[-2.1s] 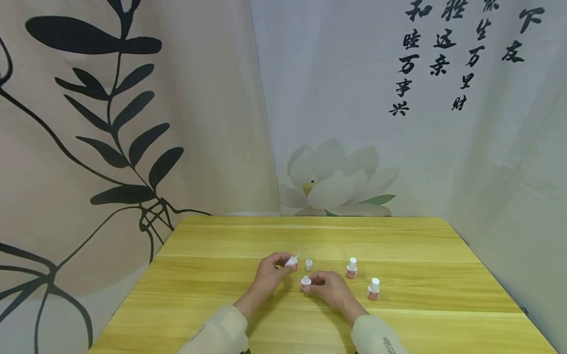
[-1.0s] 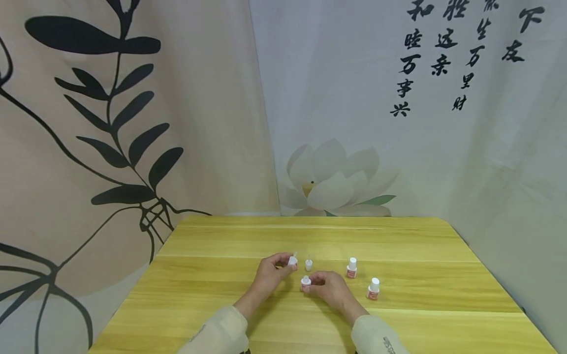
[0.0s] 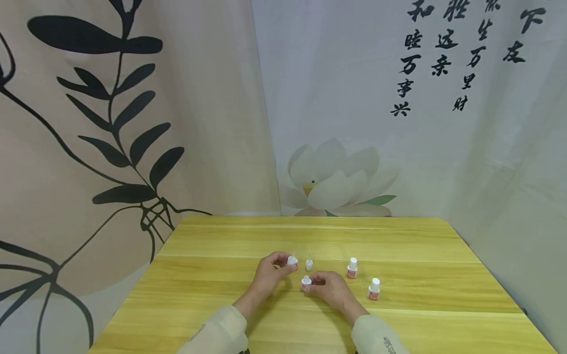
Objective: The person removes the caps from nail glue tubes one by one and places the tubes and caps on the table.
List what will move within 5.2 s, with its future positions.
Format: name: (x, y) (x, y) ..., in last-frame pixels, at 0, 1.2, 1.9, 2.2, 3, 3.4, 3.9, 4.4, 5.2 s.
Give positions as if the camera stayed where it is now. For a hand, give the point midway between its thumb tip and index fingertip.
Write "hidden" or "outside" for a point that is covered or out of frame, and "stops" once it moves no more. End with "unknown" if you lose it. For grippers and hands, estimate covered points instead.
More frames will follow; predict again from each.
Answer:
white nail glue brush cap: (291, 261) (278, 260) (263, 266) (261, 269) (259, 276) stops
left hand: (290, 262) (276, 263) (262, 268) (258, 270) (258, 279) stops

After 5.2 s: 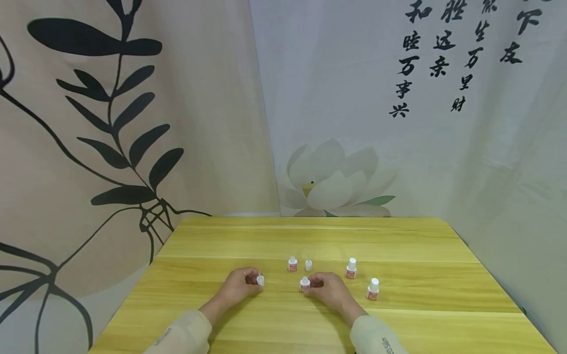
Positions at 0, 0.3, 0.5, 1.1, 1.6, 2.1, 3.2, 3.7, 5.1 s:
left hand: (258, 283) (257, 280) (254, 278) (250, 259) (268, 247) (298, 244) (352, 267) (352, 270) (352, 274)
right hand: (298, 288) (299, 289) (300, 288) (305, 282) (321, 258) (347, 244) (358, 253) (356, 257) (351, 262)

